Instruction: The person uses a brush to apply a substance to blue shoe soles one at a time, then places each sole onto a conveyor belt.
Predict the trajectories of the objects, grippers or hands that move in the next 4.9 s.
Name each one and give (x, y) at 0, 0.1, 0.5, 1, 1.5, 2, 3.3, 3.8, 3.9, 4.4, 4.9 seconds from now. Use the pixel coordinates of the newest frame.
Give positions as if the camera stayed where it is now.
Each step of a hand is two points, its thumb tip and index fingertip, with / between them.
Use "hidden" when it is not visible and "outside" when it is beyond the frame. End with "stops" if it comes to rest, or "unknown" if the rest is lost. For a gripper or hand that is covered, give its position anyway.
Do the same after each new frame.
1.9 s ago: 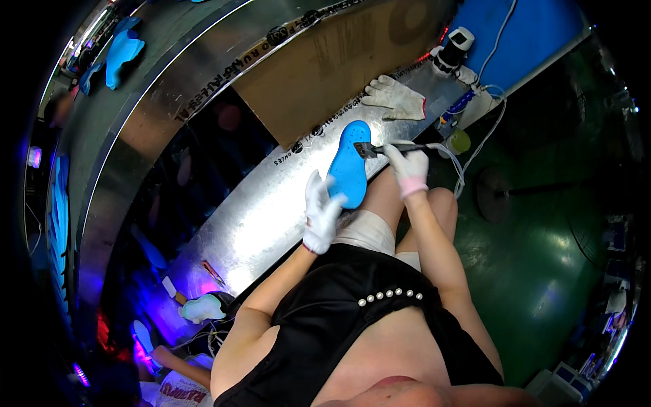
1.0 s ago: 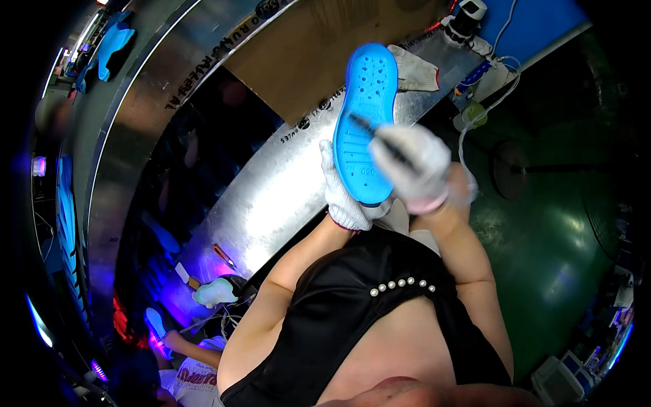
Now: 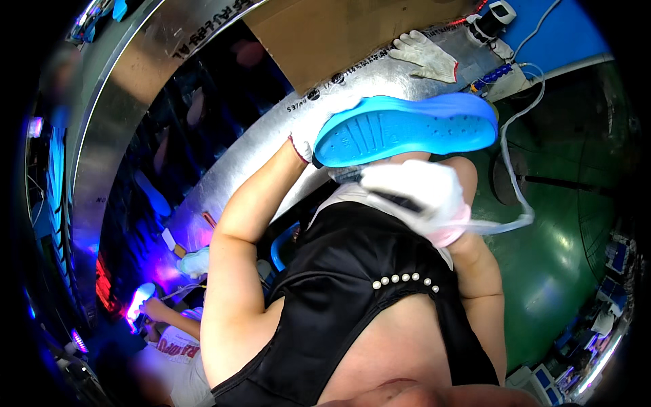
black brush with feed tube: (376, 191) (385, 169) (395, 196) (420, 167) (430, 177) (420, 164) (439, 121) (425, 124) (424, 133) (421, 120) (372, 173)
blue shoe sole: (407, 130) (409, 131) (393, 122) (382, 103) (253, 61) (102, 35) stops
blue shoe sole: hidden hidden hidden hidden hidden hidden (325, 127) (346, 111) (353, 113) (373, 105) (356, 95)
left hand: (358, 89)/(394, 100) (368, 91)/(400, 103) (353, 101)/(376, 84) (335, 71)/(352, 66) (140, 114)/(261, 65) (63, 120)/(64, 100) (313, 166)/(308, 147) (336, 113)/(353, 115) (362, 122)/(375, 126) (333, 115)/(384, 107) (313, 107)/(385, 105)
right hand: (384, 191)/(375, 178) (387, 187)/(378, 171) (405, 194)/(389, 177) (424, 172)/(417, 158) (420, 189)/(430, 176) (413, 177)/(421, 159) (430, 124)/(431, 116) (426, 126)/(428, 124) (420, 130)/(426, 129) (408, 123)/(416, 109) (374, 180)/(374, 165)

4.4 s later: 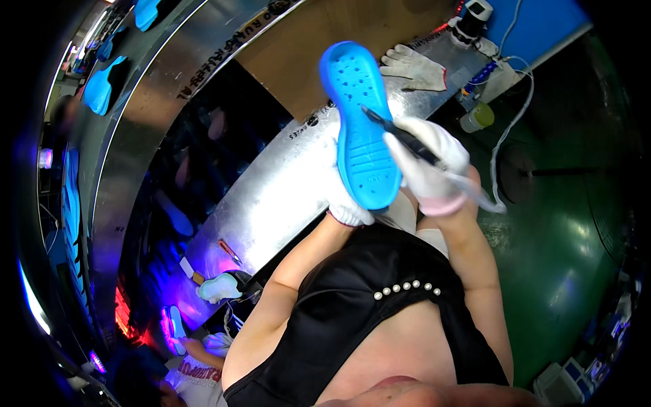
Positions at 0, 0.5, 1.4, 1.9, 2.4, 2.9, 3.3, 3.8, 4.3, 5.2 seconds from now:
black brush with feed tube: (404, 137) (361, 196) (374, 207) (384, 216) (383, 217) (404, 211) (420, 193) (390, 159) (408, 173) (435, 134)
blue shoe sole: (361, 127) (343, 121) (383, 151) (365, 153) (370, 148) (348, 140) (336, 128) (323, 130) hidden hidden
left hand: (325, 142)/(372, 128) (304, 137)/(372, 126) (351, 134)/(371, 124) (331, 161)/(354, 122) (336, 160)/(358, 115) (315, 177)/(325, 113) (287, 85)/(340, 117) (270, 133)/(353, 121) (74, 138)/(70, 113) (329, 201)/(319, 205)
right hand: (393, 143)/(398, 128) (365, 202)/(361, 189) (374, 213)/(366, 199) (389, 216)/(378, 207) (382, 223)/(370, 210) (409, 209)/(393, 196) (421, 188)/(409, 176) (385, 169)/(392, 152) (407, 186)/(416, 167) (436, 138)/(437, 128)

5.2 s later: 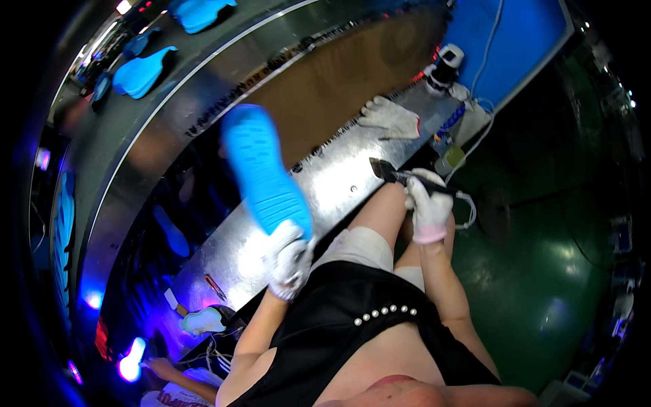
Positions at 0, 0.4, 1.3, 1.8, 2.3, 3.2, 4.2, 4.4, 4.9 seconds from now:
black brush with feed tube: (409, 178) (404, 180) (341, 213) (356, 202) (355, 219) (356, 240) (386, 206) (394, 183) (374, 211)
blue shoe sole: (264, 175) (322, 190) (339, 178) (336, 171) (335, 163) (356, 191) (326, 167) (308, 161) (112, 111)
left hand: (312, 241)/(303, 244) (282, 195)/(321, 192) (321, 203)/(344, 181) (292, 193)/(339, 174) (277, 167)/(327, 156) (321, 201)/(336, 173) (264, 147)/(303, 150) (239, 153)/(286, 158) (108, 141)/(143, 88)
right hand: (410, 182)/(411, 173) (411, 178)/(407, 174) (336, 209)/(336, 196) (350, 207)/(354, 195) (343, 227)/(346, 213) (362, 249)/(350, 237) (388, 228)/(381, 220) (391, 212)/(384, 204) (372, 224)/(375, 204)

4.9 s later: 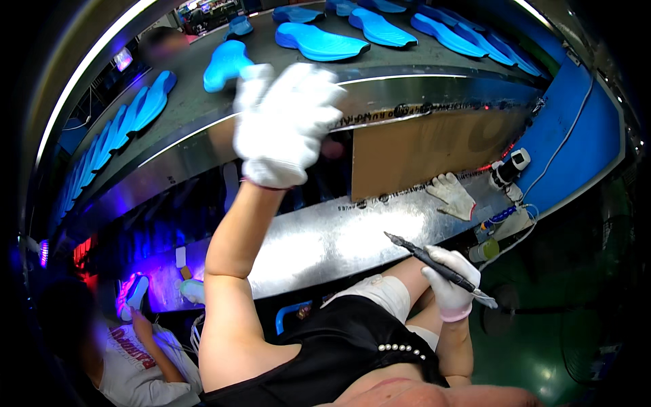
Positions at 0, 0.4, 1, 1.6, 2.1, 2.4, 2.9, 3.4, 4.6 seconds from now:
black brush with feed tube: (429, 260) (431, 263) (439, 249) (453, 258) (398, 246) (403, 245) (424, 249) (388, 279) (419, 275)
blue shoe sole: hidden hidden (132, 111) (384, 240) (386, 225) (405, 228) (399, 214) (407, 213) (414, 240)
left hand: (251, 82)/(310, 64) (398, 73)/(360, 52) (163, 117)/(158, 115) (369, 276)/(368, 264) (362, 224)/(392, 233) (371, 228)/(403, 234) (367, 219)/(403, 222) (377, 205)/(415, 213) (388, 219)/(399, 216)
right hand: (423, 271)/(433, 255) (427, 273)/(433, 257) (437, 257)/(443, 243) (454, 256)/(456, 252) (389, 239)/(395, 238) (402, 243)/(407, 237) (398, 268)/(404, 254) (384, 279)/(391, 267) (415, 292)/(410, 280)

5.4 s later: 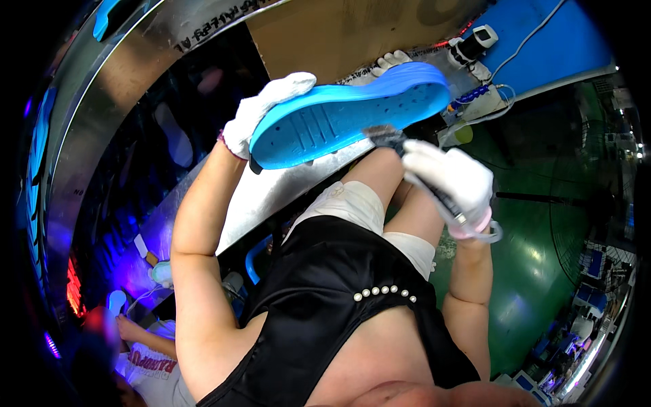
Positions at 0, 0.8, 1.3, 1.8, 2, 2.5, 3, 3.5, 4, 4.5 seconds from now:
black brush with feed tube: (417, 171) (445, 175) (402, 158) (421, 140) (431, 140) (409, 144) (400, 143) (352, 194) (364, 176) (364, 190)
blue shoe sole: (348, 117) (164, 79) hidden hidden hidden hidden hidden hidden hidden hidden
blue shoe sole: hidden hidden hidden (130, 116) (309, 126) (321, 130) (345, 121) (343, 114) (350, 109) (375, 141)
left hand: (299, 92)/(324, 88) (102, 121)/(201, 47) (45, 145)/(41, 142) (205, 175)/(190, 160) (328, 191)/(327, 184) (294, 131)/(342, 137) (305, 127)/(360, 124) (288, 130)/(357, 120) (298, 89)/(369, 103) (352, 102)/(373, 113)
right hand: (422, 187)/(407, 168) (444, 188)/(455, 160) (403, 171)/(408, 151) (421, 143)/(424, 133) (435, 142)/(435, 135) (417, 139)/(414, 136) (372, 144)/(378, 132) (357, 184)/(356, 173) (370, 190)/(366, 181) (360, 206)/(353, 189)

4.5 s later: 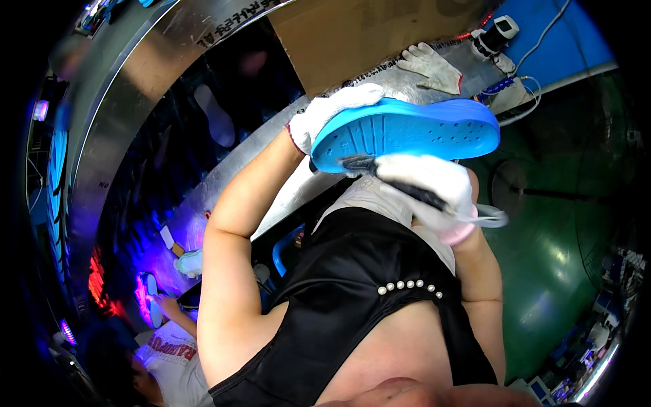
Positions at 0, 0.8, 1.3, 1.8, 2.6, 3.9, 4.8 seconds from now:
black brush with feed tube: (392, 181) (418, 172) (441, 157) (428, 188) (433, 145) (438, 145) (446, 131)
blue shoe sole: (403, 134) (387, 119) (371, 106) (243, 56) (116, 31) stops
blue shoe sole: hidden hidden hidden hidden (56, 156) (375, 114) (407, 122)
left hand: (378, 94)/(400, 105) (337, 104)/(349, 92) (314, 63)/(344, 82) (118, 94)/(234, 39) (64, 164)/(57, 157) (343, 125)/(388, 131) (372, 127)/(407, 125)
right hand: (388, 197)/(380, 180) (414, 193)/(403, 177) (435, 177)/(432, 161) (418, 203)/(429, 188) (433, 154)/(437, 139) (443, 140)/(439, 137) (422, 134)/(429, 128)

